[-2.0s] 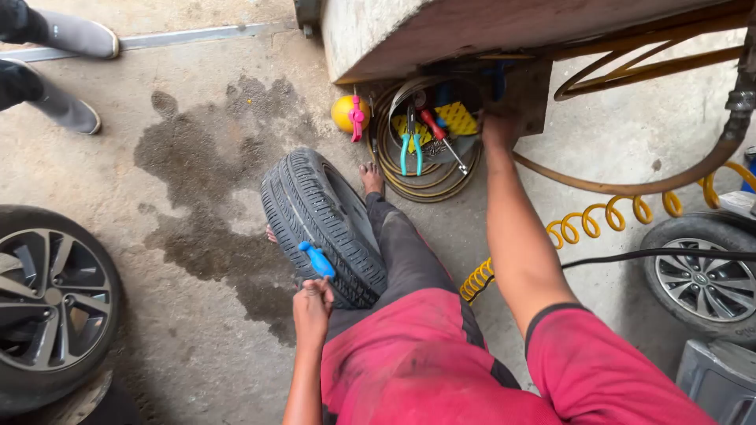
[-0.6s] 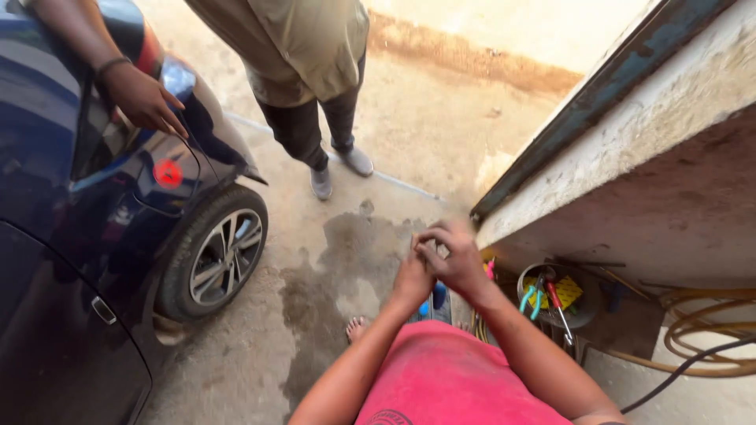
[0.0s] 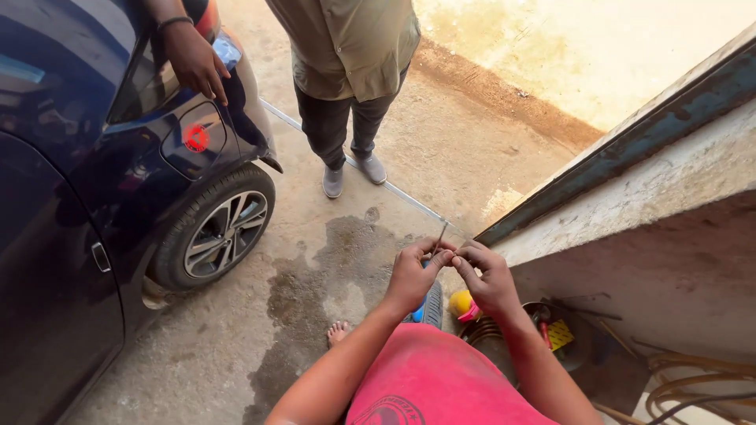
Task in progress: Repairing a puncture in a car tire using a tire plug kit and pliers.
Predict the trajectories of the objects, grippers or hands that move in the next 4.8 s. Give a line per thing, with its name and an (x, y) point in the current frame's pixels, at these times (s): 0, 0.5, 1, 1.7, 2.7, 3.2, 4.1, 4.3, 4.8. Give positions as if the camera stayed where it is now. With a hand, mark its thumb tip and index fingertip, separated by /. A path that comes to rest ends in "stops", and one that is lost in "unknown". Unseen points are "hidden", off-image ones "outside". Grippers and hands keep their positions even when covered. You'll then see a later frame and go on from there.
blue T-handle plug insertion tool: (424, 277) (425, 296) (466, 295) (444, 327) (446, 313) (418, 317) (413, 316) (407, 314) (417, 331)
brown tire plug strip: (450, 253) (453, 284) (472, 300) (482, 304) (460, 303) (461, 307) (458, 303) (472, 318) (498, 388)
left hand: (451, 254)/(452, 247) (454, 286)/(452, 285) (467, 300)/(464, 298) (451, 300)/(470, 307) (457, 308)/(462, 307) (456, 310)/(458, 312) (457, 313)/(457, 318) (465, 330)/(455, 331) (470, 368)/(457, 372)
right hand: (457, 262)/(455, 262) (461, 290)/(461, 287) (473, 308)/(472, 305) (483, 305)/(482, 305) (468, 300)/(466, 297) (467, 302)/(464, 299) (478, 303)/(455, 276) (474, 325)/(469, 295) (487, 369)/(495, 358)

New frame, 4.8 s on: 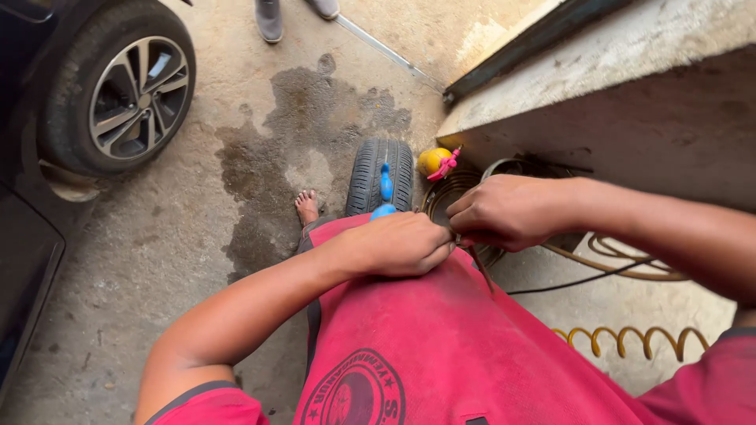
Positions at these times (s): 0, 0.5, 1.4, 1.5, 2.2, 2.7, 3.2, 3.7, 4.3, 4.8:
blue T-handle plug insertion tool: (387, 213) (458, 242) (461, 248) (464, 250) (460, 251) (461, 248) (463, 247) (386, 192) (453, 148) (446, 148)
brown tire plug strip: (478, 262) (483, 278) (479, 281) (479, 282) (478, 282) (472, 264) (476, 251) (450, 168) (457, 137) (448, 139)
left hand: (447, 245)/(432, 249) (453, 253)/(443, 258) (456, 260)/(443, 265) (457, 259)/(442, 263) (462, 259)/(454, 262) (456, 262)/(446, 264) (459, 263)/(442, 264) (451, 198)/(442, 197) (460, 155)/(462, 168) (450, 156)/(454, 166)
right hand: (467, 245)/(475, 232) (467, 231)/(489, 232) (467, 244)/(501, 237) (467, 239)/(502, 233) (475, 256)/(499, 236) (465, 232)/(503, 219) (460, 217)/(498, 205) (532, 114)/(503, 110) (482, 150)/(484, 155) (483, 147)/(479, 156)

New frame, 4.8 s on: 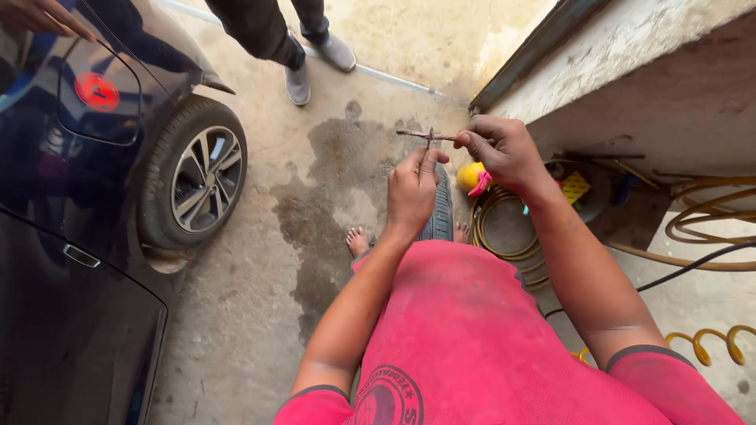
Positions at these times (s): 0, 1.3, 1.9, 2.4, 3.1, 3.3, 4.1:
blue T-handle plug insertion tool: (428, 145) hidden hidden (428, 197) (454, 218) (431, 206) (438, 223)
brown tire plug strip: (428, 137) hidden (420, 133) (404, 134) (436, 172) (416, 161) (427, 168)
left hand: (432, 153)/(441, 160) (418, 139)/(411, 127) (424, 144)/(430, 147) (414, 150)/(426, 148) (450, 189)/(448, 195) (428, 184)/(427, 183) (430, 192)/(422, 166)
right hand: (461, 135)/(462, 143) (414, 103)/(409, 82) (394, 124)/(389, 116) (464, 121)/(449, 114) (453, 186)/(440, 173) (435, 211)/(419, 185) (436, 219)/(424, 216)

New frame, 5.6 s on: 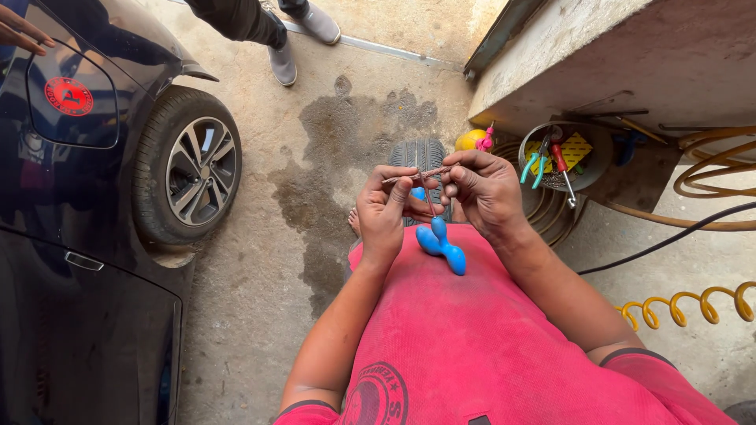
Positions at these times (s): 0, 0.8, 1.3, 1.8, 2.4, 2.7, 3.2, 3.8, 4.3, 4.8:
blue T-handle plug insertion tool: (437, 227) (432, 218) (408, 194) (401, 198) (409, 198) (425, 181) (411, 201) (416, 195) (424, 181) (433, 179)
brown tire plug strip: (418, 176) (417, 163) (412, 165) (413, 172) (421, 175) (419, 168) (425, 169) (421, 177) (415, 174) (367, 113)
left hand: (404, 179)/(412, 171) (416, 179)/(401, 147) (387, 160)/(401, 149) (381, 152)/(395, 150) (406, 168)/(417, 150) (413, 175)/(409, 154) (420, 177)/(418, 157) (421, 183)/(423, 162) (403, 157)/(409, 148) (349, 96)/(357, 95)
right hand: (459, 168)/(450, 159) (461, 161)/(450, 146) (447, 162)/(440, 151) (448, 166)/(442, 157) (440, 162)/(442, 153) (434, 173)/(436, 159) (425, 183)/(437, 169) (420, 188)/(432, 171) (468, 196)/(438, 135) (432, 200)/(420, 161)

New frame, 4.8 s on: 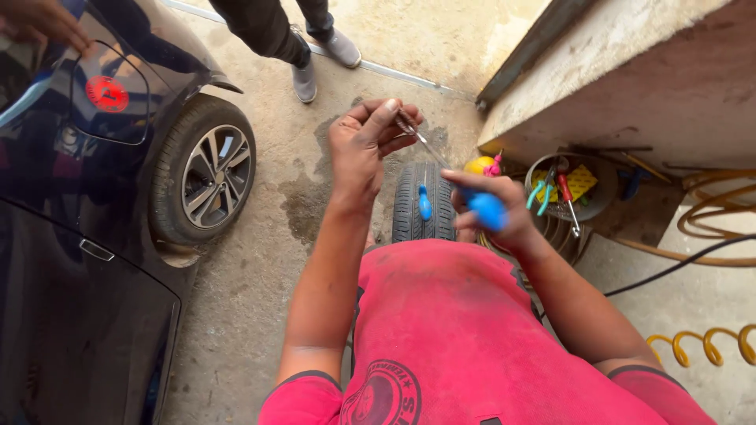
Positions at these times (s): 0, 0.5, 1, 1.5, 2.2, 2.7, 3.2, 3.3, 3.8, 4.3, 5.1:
brown tire plug strip: (405, 120) (408, 128) (409, 128) (413, 123) (418, 124) (424, 123) (429, 124) (429, 121) (428, 132) (432, 132) (440, 124)
left hand: (391, 103)/(398, 103) (389, 120)/(392, 93) (407, 138)/(427, 122) (406, 126)/(417, 116) (406, 116)/(423, 112) (411, 105)/(434, 104) (383, 103)/(408, 89) (411, 122)/(421, 103) (417, 119)/(422, 102) (421, 125)/(437, 124) (399, 108)/(414, 94)
right hand: (460, 210)/(450, 172) (474, 215)/(465, 209) (486, 216)/(470, 213) (468, 228)/(459, 223) (464, 240)/(465, 230) (470, 229)/(467, 221) (472, 236)/(471, 225) (472, 234)/(470, 225) (467, 244)/(465, 235) (461, 239)/(464, 231) (470, 241)/(469, 232)

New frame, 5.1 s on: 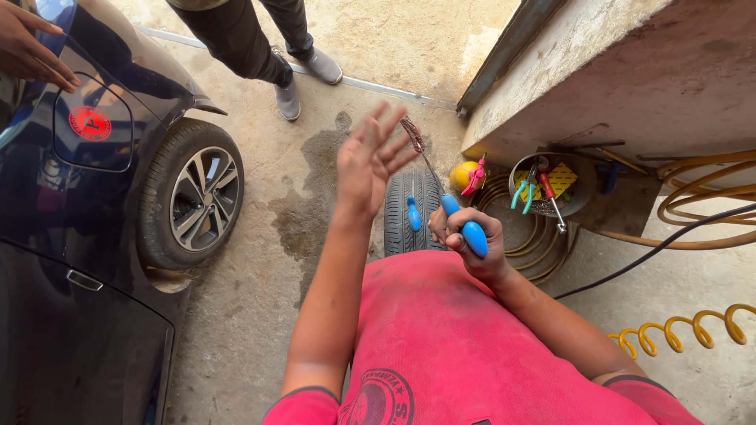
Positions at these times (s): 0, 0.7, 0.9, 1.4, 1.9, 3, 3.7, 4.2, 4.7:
blue T-handle plug insertion tool: (449, 203) (442, 205) (440, 206) (447, 205) (449, 203) (438, 222) (439, 210) (451, 203) (442, 181)
brown tire plug strip: (411, 132) (400, 137) (399, 141) (415, 131) (417, 129) (447, 168) (443, 183) (453, 183) (443, 176)
left hand: (369, 119)/(384, 105) (394, 130)/(395, 124) (392, 129)/(393, 127) (393, 130)/(388, 109) (417, 138)/(420, 138) (440, 178)/(439, 176) (441, 183)/(441, 163) (451, 179)/(443, 183) (404, 164)/(408, 159)
right hand: (452, 245)/(450, 236) (444, 246)/(445, 236) (441, 248)/(443, 240) (445, 249)/(445, 238) (451, 243)/(449, 236) (455, 178)/(456, 159) (443, 189)/(446, 178) (458, 192)/(460, 184) (483, 180)/(471, 177)

